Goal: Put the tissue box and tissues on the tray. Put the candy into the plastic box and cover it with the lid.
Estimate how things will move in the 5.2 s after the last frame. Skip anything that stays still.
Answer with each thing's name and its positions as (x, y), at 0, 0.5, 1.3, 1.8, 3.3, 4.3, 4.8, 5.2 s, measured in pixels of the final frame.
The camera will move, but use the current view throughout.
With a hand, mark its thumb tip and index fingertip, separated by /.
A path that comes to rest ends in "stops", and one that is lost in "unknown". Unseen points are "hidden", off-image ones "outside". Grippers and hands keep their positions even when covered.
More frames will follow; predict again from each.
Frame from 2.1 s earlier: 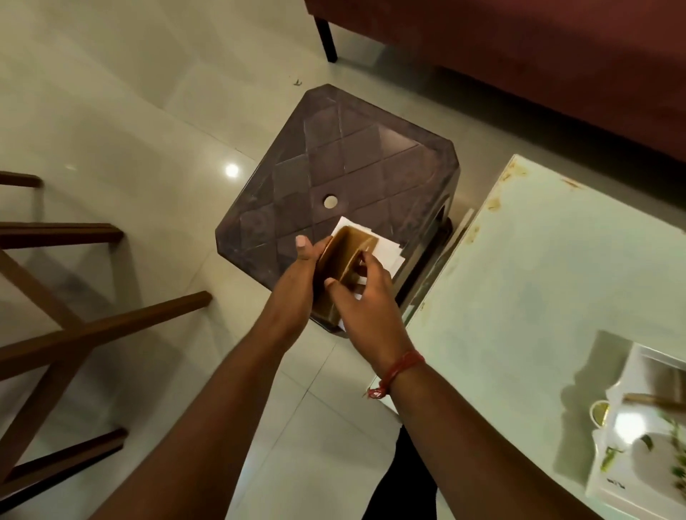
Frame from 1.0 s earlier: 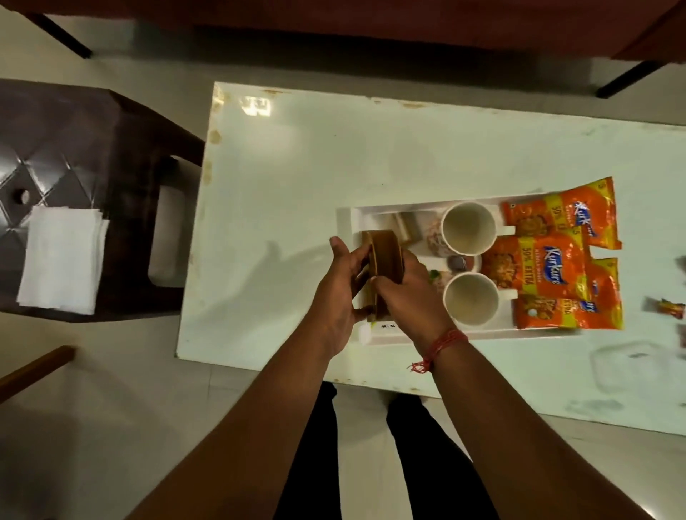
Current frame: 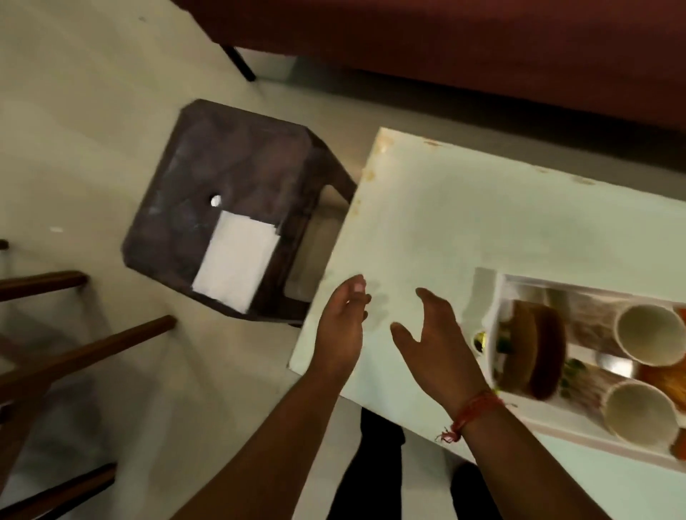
stack of white tissues: (236, 261) (241, 257) (288, 329) (465, 352) (559, 355) (541, 365) (554, 348) (554, 348)
left hand: (360, 286)/(365, 277) (222, 268)/(216, 256) (277, 309)/(291, 303) (442, 332)/(449, 317) (571, 319)/(551, 292) (544, 319)/(545, 307) (541, 315)/(514, 290) (515, 330)/(480, 308)
right hand: (393, 323)/(416, 285) (254, 273)/(274, 268) (301, 326)/(302, 308) (487, 341)/(497, 338) (555, 399)/(543, 393) (539, 407)/(529, 403) (579, 447)/(578, 439) outside

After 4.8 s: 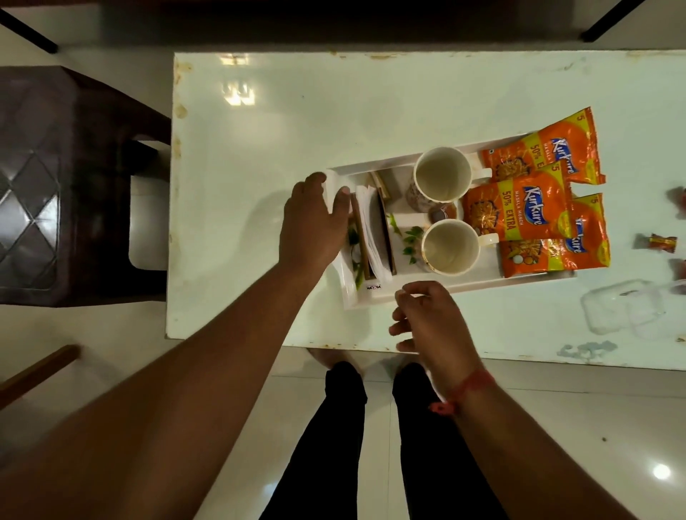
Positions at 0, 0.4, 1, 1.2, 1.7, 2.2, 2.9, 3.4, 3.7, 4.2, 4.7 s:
white serving tray: (448, 223) (448, 223) (440, 219) (440, 218) (448, 212) (452, 210) stops
gold-wrapped candy: (662, 243) (662, 243) (662, 243) (662, 243) (662, 243) (662, 243) (662, 243) (662, 243) (674, 245) outside outside
red-wrapped candy: (682, 270) (682, 270) (682, 270) (682, 270) (682, 270) (682, 270) (682, 270) (682, 270) outside outside outside
left hand: (344, 188)/(325, 176) (335, 212)/(312, 207) (318, 210)/(341, 227) (311, 207)/(331, 223) (318, 174)/(338, 194) (320, 170)/(337, 190) (593, 222)/(577, 160) outside (666, 257)/(669, 230) outside (670, 318)/(672, 286)
right hand: (400, 291)/(403, 286) (525, 218)/(549, 200) (650, 134)/(583, 183) (655, 136)/(581, 182) (668, 153)/(593, 197) (662, 156)/(590, 195) (634, 236)/(669, 195) outside outside outside outside

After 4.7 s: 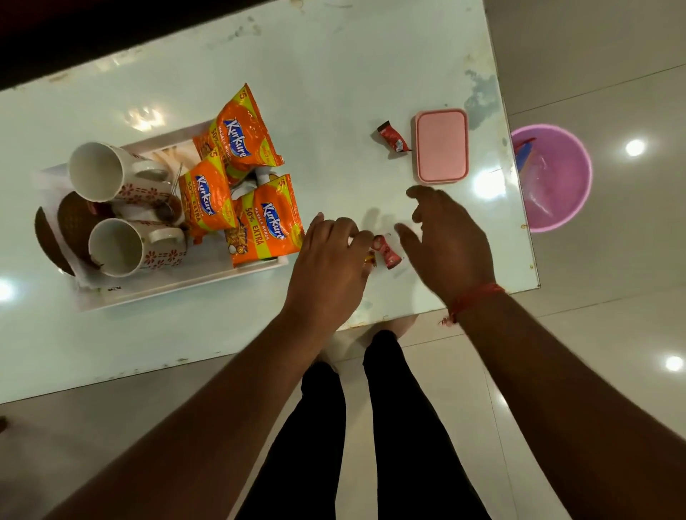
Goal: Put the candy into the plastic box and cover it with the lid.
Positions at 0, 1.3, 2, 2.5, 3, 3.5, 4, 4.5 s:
gold-wrapped candy: (369, 258) (353, 264) (353, 264) hidden hidden hidden hidden hidden
pink plastic lid: (442, 146) (433, 147) (385, 202) (376, 261) (374, 262) (373, 262) (381, 248) (352, 165)
clear plastic box: (381, 263) (381, 263) (381, 263) (381, 263) (375, 268) (374, 266) (381, 253) (354, 171)
left hand: (368, 270)/(362, 237) (345, 237)/(332, 185) (354, 212)/(339, 169) (341, 258)/(341, 254) (343, 264)/(339, 260) (347, 265)/(342, 244) (354, 255)/(358, 243) (349, 193)/(336, 170)
right hand: (398, 225)/(409, 191) (412, 196)/(436, 163) (391, 204)/(380, 195) (414, 243)/(406, 226) (412, 242)/(403, 219) (406, 252)/(392, 217) (393, 263)/(402, 249) (381, 173)/(376, 147)

